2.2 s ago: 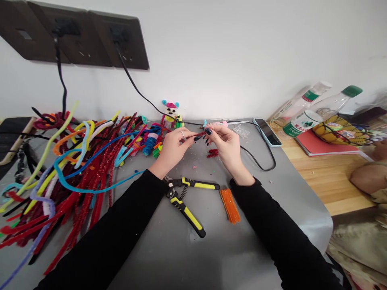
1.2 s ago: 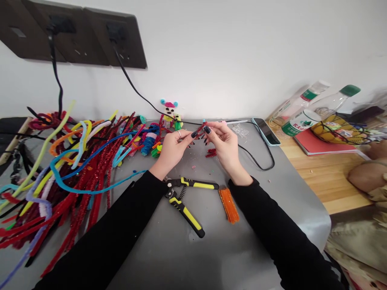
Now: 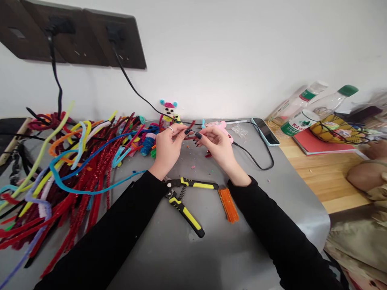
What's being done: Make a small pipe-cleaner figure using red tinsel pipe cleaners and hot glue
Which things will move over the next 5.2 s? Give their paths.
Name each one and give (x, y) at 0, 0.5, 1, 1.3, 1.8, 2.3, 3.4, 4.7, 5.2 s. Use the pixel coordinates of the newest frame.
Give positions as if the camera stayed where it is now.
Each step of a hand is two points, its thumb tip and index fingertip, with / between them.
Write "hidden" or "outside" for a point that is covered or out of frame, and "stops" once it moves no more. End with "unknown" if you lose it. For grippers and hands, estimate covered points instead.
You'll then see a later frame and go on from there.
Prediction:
short red tinsel pipe cleaner: (189, 135) (187, 135) (195, 141) (197, 136) (196, 138) (193, 140) (186, 141) stops
pink hot glue gun: (216, 126) (216, 126) (216, 126) (216, 126) (216, 126) (217, 127) (205, 129) stops
left hand: (189, 129)/(188, 129) (189, 126)/(187, 129) (200, 133)/(199, 142) (198, 134)/(196, 134) (190, 132)/(192, 132) (188, 137)/(190, 138) (184, 137)/(186, 137) stops
right hand: (197, 135)/(200, 135) (199, 133)/(197, 139) (203, 131)/(206, 137) (208, 126)/(210, 135) (207, 126)/(209, 131) (219, 133)/(225, 133) (212, 139)/(216, 134) (213, 138)/(214, 133) (215, 137)/(216, 132)

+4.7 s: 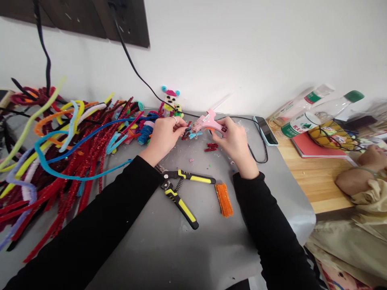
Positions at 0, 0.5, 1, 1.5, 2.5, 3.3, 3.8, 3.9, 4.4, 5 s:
pink hot glue gun: (207, 122) (210, 121) (211, 120) (212, 119) (215, 118) (218, 117) (220, 117) (220, 117) (223, 116) (226, 115)
right hand: (214, 133)/(215, 128) (216, 132)/(217, 127) (218, 131)/(220, 127) (219, 130)/(220, 125) (221, 128)/(224, 124) (222, 128)/(226, 124) (226, 128)/(228, 124) (226, 127)/(228, 123) (229, 127)/(231, 123) (231, 127)/(233, 122)

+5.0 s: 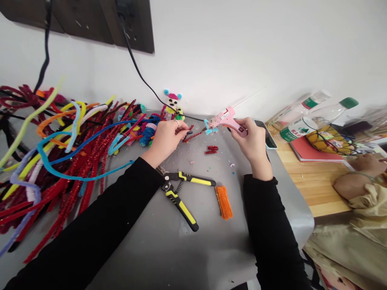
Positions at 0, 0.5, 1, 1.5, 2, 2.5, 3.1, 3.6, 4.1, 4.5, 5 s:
short red tinsel pipe cleaner: (192, 136) (192, 134) (196, 125) (205, 131) (204, 132) (202, 133) (198, 131) (200, 130) (203, 134) stops
pink hot glue gun: (226, 118) (230, 120) (211, 131) (214, 129) stops
left hand: (186, 131)/(188, 133) (185, 128)/(188, 129) (186, 122)/(187, 123) (198, 125)/(190, 123) (201, 126)/(191, 123) (202, 128)/(193, 124) (200, 122)/(196, 124) (201, 125)/(198, 125) (204, 128)/(196, 128) stops
right hand: (231, 130)/(233, 126) (232, 131)/(237, 125) (216, 142)/(221, 139) (216, 129)/(212, 131) (207, 138)/(202, 139) (205, 141)/(202, 140) (204, 139)/(201, 140) (203, 139)/(202, 139) (201, 140)/(199, 135) (202, 138)/(199, 137) (203, 138)/(200, 138)

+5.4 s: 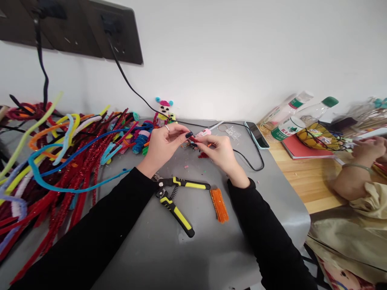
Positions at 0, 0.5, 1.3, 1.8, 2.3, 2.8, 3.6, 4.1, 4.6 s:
short red tinsel pipe cleaner: (194, 139) (193, 138) (191, 135) (191, 130) (189, 128) (193, 132) (195, 134) (195, 137) (194, 137)
left hand: (194, 134)/(189, 135) (193, 132)/(187, 133) (189, 127)/(182, 128) (187, 125)/(180, 127) (185, 129)/(181, 126) (187, 133)/(185, 127) (193, 135)/(189, 130) (194, 136)/(191, 134) (194, 137)/(192, 134)
right hand: (195, 143)/(192, 143) (192, 145)/(192, 139) (199, 141)/(191, 137) (207, 132)/(221, 110) (240, 116)/(229, 121) (233, 118)/(227, 126) (203, 137)/(202, 134) (203, 138)/(202, 139) (204, 139)/(202, 140)

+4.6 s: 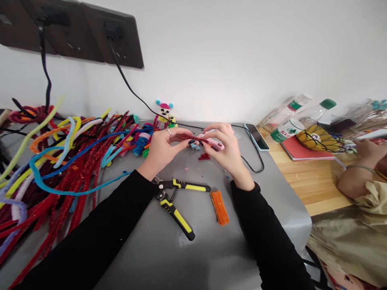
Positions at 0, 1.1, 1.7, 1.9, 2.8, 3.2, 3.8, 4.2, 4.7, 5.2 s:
right hand: (203, 140)/(202, 142) (204, 141)/(200, 133) (210, 133)/(201, 133) (210, 132)/(200, 135) (221, 125)/(205, 128) (223, 123)/(217, 146) (219, 125)/(217, 137) (231, 121)/(214, 131) (216, 126)/(210, 127) (216, 127)/(207, 131)

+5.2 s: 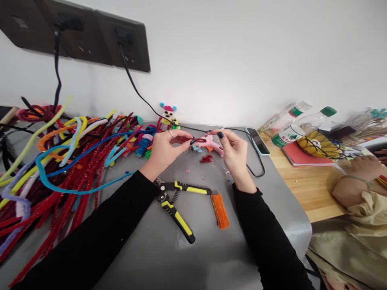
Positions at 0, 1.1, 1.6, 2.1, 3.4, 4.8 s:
short red tinsel pipe cleaner: (197, 140) (196, 138) (196, 138) (197, 141) (184, 124) (183, 120)
yellow and black wire cutters: (178, 202) (178, 202) (178, 202) (178, 202) (173, 187) (208, 145)
left hand: (191, 141)/(192, 140) (189, 140)/(191, 138) (190, 140)/(191, 138) (193, 141)/(193, 141) (178, 125)/(175, 123) (177, 122)/(174, 121)
right hand: (219, 131)/(210, 135) (218, 132)/(215, 137) (205, 142)/(206, 138) (206, 144)/(204, 143) (193, 190)/(185, 178) (210, 161)/(209, 139)

